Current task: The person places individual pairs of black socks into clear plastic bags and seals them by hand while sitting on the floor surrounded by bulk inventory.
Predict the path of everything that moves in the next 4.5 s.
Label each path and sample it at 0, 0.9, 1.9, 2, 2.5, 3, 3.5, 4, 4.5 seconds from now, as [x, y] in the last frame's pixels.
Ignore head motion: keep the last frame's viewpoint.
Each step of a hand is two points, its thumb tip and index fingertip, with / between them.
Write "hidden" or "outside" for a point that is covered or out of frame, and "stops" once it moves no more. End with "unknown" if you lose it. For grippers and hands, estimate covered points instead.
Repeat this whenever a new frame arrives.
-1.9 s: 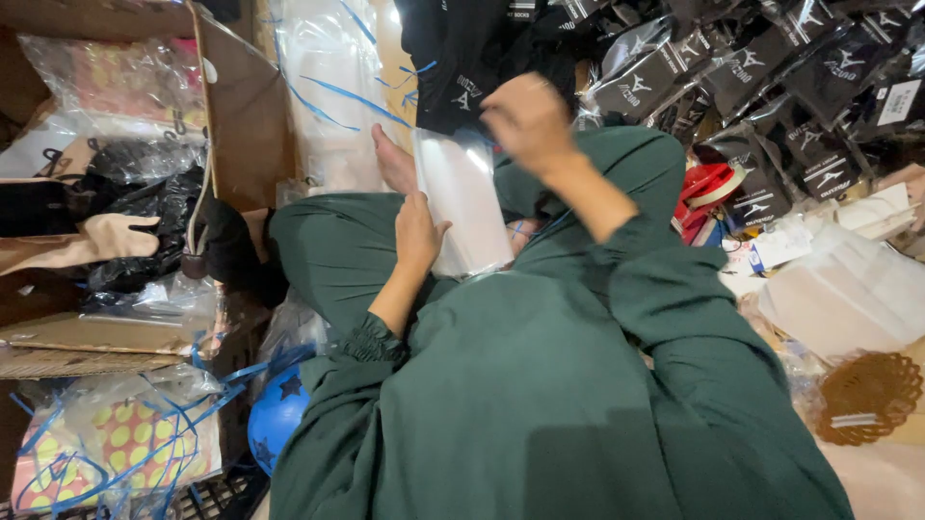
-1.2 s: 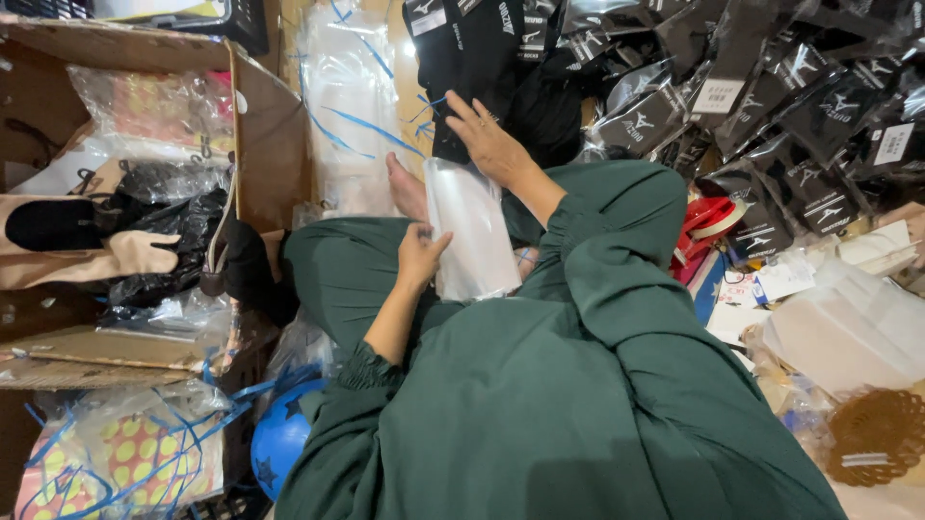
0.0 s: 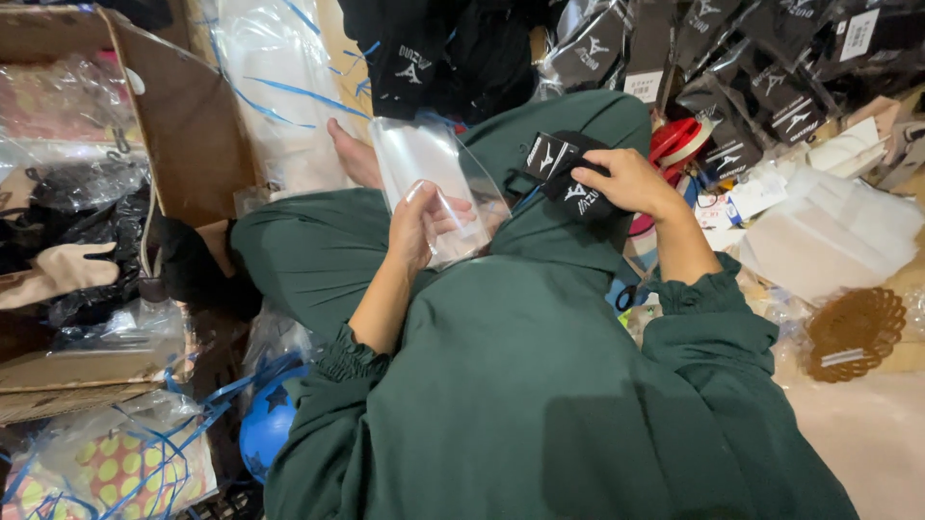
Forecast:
pair of black socks: [569, 175] [491, 194] [448, 110] [456, 90] [420, 85] [475, 155] [477, 235] [507, 162] [554, 233]
clear plastic bag: [441, 188] [393, 107] [417, 52] [433, 56] [421, 84] [476, 154] [474, 243] [508, 186] [553, 218]
left hand: [425, 184]/[432, 198] [363, 106]/[362, 115] [397, 123]/[374, 126] [433, 142]/[471, 130] [418, 126]/[462, 105] [407, 118]/[423, 122] [484, 167]/[478, 143] [513, 188]/[509, 194] [519, 176]/[547, 155]
right hand: [577, 176]/[584, 177] [513, 201]/[494, 166] [465, 210]/[444, 161] [486, 170]/[455, 126] [478, 207]/[439, 148] [494, 248]/[478, 252] [495, 161]/[497, 135] [558, 204]/[536, 169] [598, 159]/[592, 149]

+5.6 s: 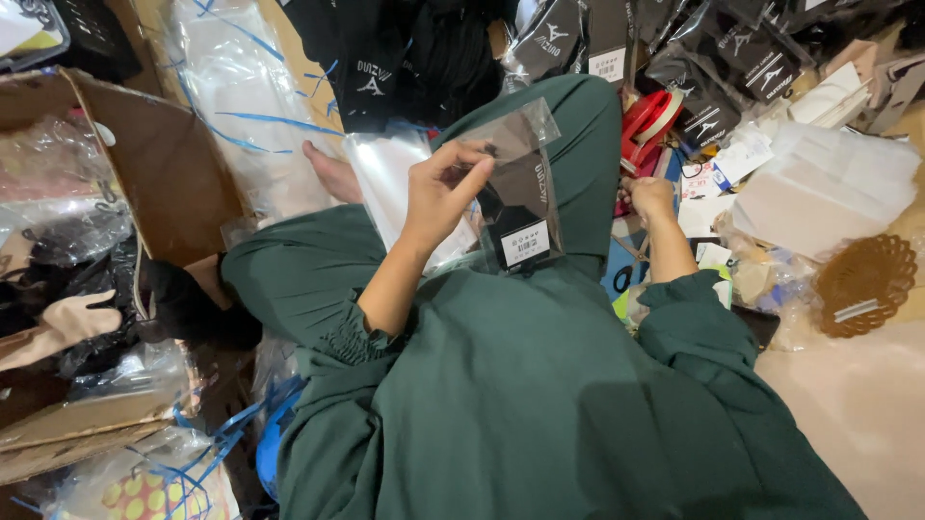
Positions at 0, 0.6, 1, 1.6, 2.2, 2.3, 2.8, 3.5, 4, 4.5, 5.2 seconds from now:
black plastic crate: [43, 36] [43, 36] [43, 36] [43, 36] [43, 36] [43, 36] outside outside outside hidden hidden
pair of black socks: hidden hidden hidden hidden [513, 90] [525, 92] [518, 69] [507, 63] [501, 49] [508, 51] [561, 148]
blue plastic string: hidden hidden hidden hidden [485, 129] [477, 131] [475, 118] [469, 112] [462, 102] [450, 94] [449, 171]
left hand: [489, 163]/[489, 165] [496, 186]/[464, 116] [384, 207]/[364, 198] [364, 210]/[358, 204] [204, 42]/[159, 22] outside [46, 13]/outside [133, 35]/outside outside unknown
right hand: [627, 181]/[625, 187] [510, 166]/[533, 124] [435, 13]/outside [385, 4]/outside [522, 112]/[505, 68] [523, 114]/[512, 69] [523, 105]/[519, 59] [511, 96]/[503, 51] [506, 86]/[506, 40] [511, 75]/[532, 45] [549, 172]/[557, 145]

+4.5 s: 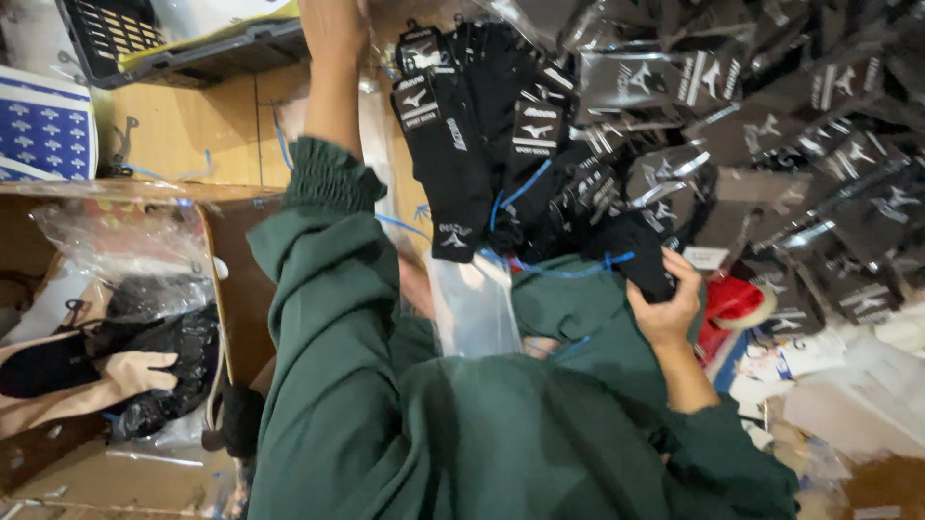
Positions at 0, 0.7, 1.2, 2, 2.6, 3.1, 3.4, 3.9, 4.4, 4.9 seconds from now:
pair of black socks: [639, 257] [682, 376] [605, 354] [589, 421] [570, 501] [578, 403] [611, 482] [572, 401] [514, 365] outside
clear plastic bag: [474, 306] [474, 306] [479, 309] [424, 276] [513, 266] [518, 237] [540, 261] [515, 237] [487, 246] [599, 355]
blue plastic string: [564, 272] [550, 354] stops
right hand: [635, 277]/[670, 265] [665, 396]/[678, 370] [629, 351]/[635, 334] [600, 415]/[588, 383] [601, 488]/[598, 463] [581, 519]/[586, 461] [595, 505]/[604, 491] [601, 494]/[590, 464] [567, 468]/[543, 454] outside

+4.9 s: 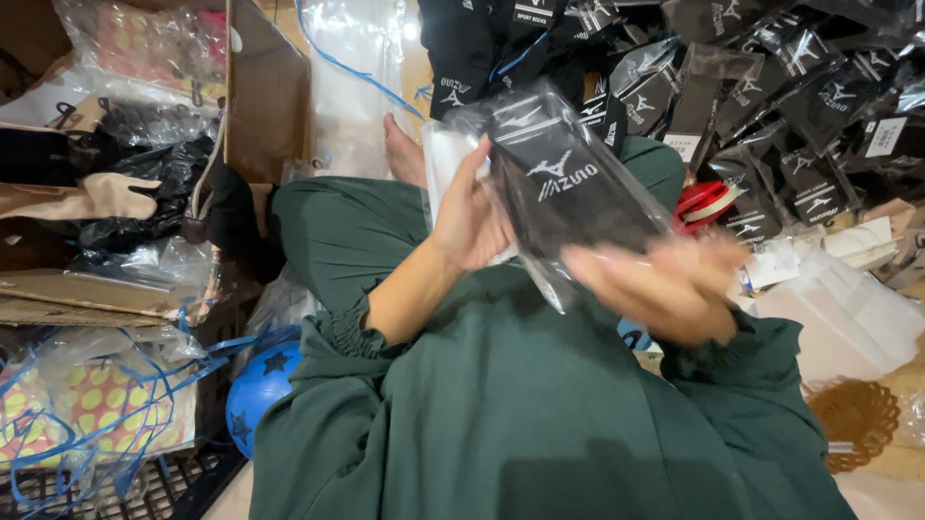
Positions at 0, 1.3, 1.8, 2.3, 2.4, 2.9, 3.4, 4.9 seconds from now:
pair of black socks: [564, 181] [583, 236] [585, 245] [548, 210] [551, 211] [589, 222] hidden hidden
clear plastic bag: [567, 188] [590, 216] [590, 232] [547, 196] [550, 194] [595, 206] hidden hidden
pair of black socks: [604, 123] [604, 123] [604, 123] [604, 123] [604, 123] [604, 123] [604, 123] [613, 184]
clear plastic bag: [448, 173] [448, 173] [448, 173] [448, 173] [448, 173] [448, 173] [448, 173] [502, 179]
left hand: [479, 138]/[551, 141] [565, 225]/[576, 168] [561, 166]/[576, 177] [498, 148]/[508, 156] [501, 149]/[511, 156] [593, 182]/[563, 191] [488, 172]/[476, 144] [474, 161]/[485, 164]
right hand: [571, 234]/[573, 244] [629, 201]/[626, 179] [657, 179]/[653, 174] [702, 231]/[697, 227] [689, 234]/[681, 232] [681, 203]/[688, 178] [768, 107]/[793, 104] [618, 208]/[632, 187]

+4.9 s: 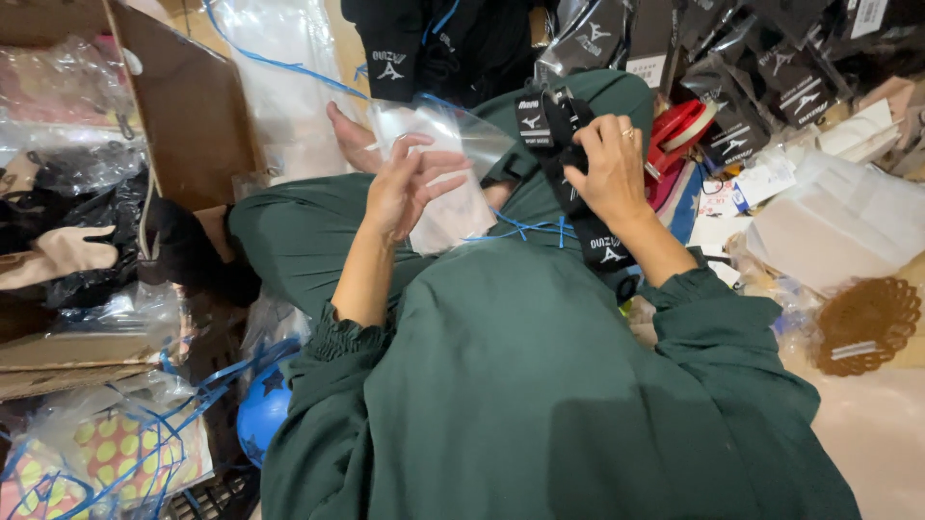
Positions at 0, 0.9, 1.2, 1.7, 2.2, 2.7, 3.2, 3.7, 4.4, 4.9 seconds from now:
pair of black socks: [556, 142] [499, 193] [486, 150] [467, 95] [425, 138] [467, 136] [472, 211] [460, 157] [518, 217] [509, 200]
clear plastic bag: [441, 159] [412, 80] [489, 69] [445, 62] [432, 139] [470, 134] [476, 218] [470, 175] [523, 194] [512, 189]
left hand: [407, 146]/[422, 146] [399, 78]/[405, 79] [437, 112]/[498, 93] [475, 162]/[446, 81] [404, 121]/[466, 102] [398, 108]/[402, 109] [495, 178]/[487, 120] [481, 179]/[480, 190] [484, 142]/[513, 138] [463, 144]/[490, 144]
right hand: [572, 163]/[580, 140] [533, 194]/[518, 164] [502, 179]/[522, 125] [500, 190]/[492, 142] [488, 236]/[443, 167] [495, 214]/[478, 214] [490, 113]/[489, 102] [527, 185]/[488, 161] [571, 128]/[558, 119] [661, 170]/[664, 177]

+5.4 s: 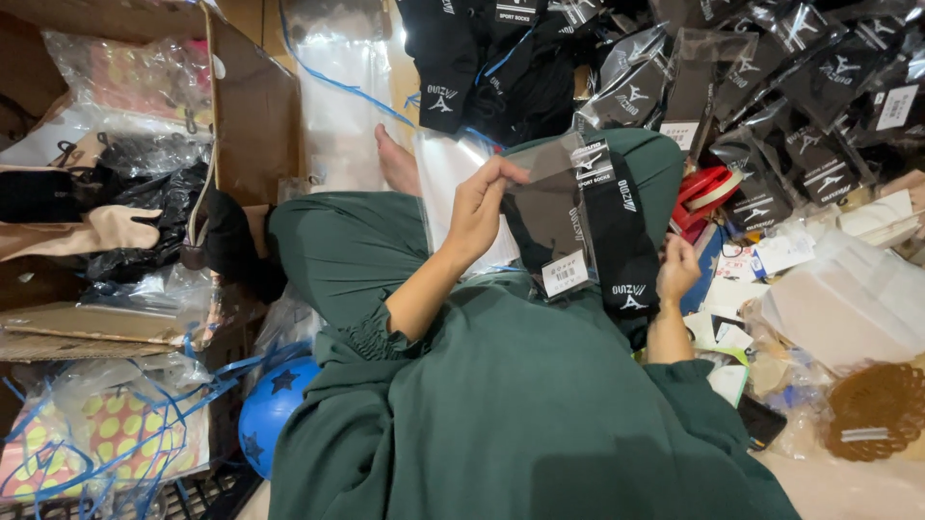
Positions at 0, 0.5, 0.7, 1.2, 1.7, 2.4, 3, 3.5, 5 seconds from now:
pair of black socks: [552, 228] [568, 240] [569, 259] hidden hidden hidden hidden hidden hidden
clear plastic bag: [552, 220] [568, 228] [570, 244] hidden hidden hidden hidden hidden hidden
pair of black socks: [617, 231] [617, 231] [617, 231] [617, 231] [635, 188] [613, 190] [527, 217] [541, 225] [506, 164]
clear plastic bag: [451, 195] [451, 195] [451, 195] [451, 195] [498, 182] [481, 189] [451, 121] [410, 107] [488, 197]
left hand: [499, 179]/[528, 182] [530, 201]/[558, 199] [550, 229]/[575, 230] [468, 202]/[450, 184] [436, 205]/[418, 177] [458, 212]/[456, 218] [414, 116]/[420, 122] [375, 111]/[388, 120] [504, 191]/[511, 168]
right hand: [675, 234]/[673, 234] [684, 200]/[673, 201] [587, 213]/[615, 168] [714, 215]/[703, 208] [631, 234]/[647, 232] [604, 217]/[650, 169] [546, 237]/[540, 203] [564, 244]/[550, 209] [506, 225]/[500, 180]

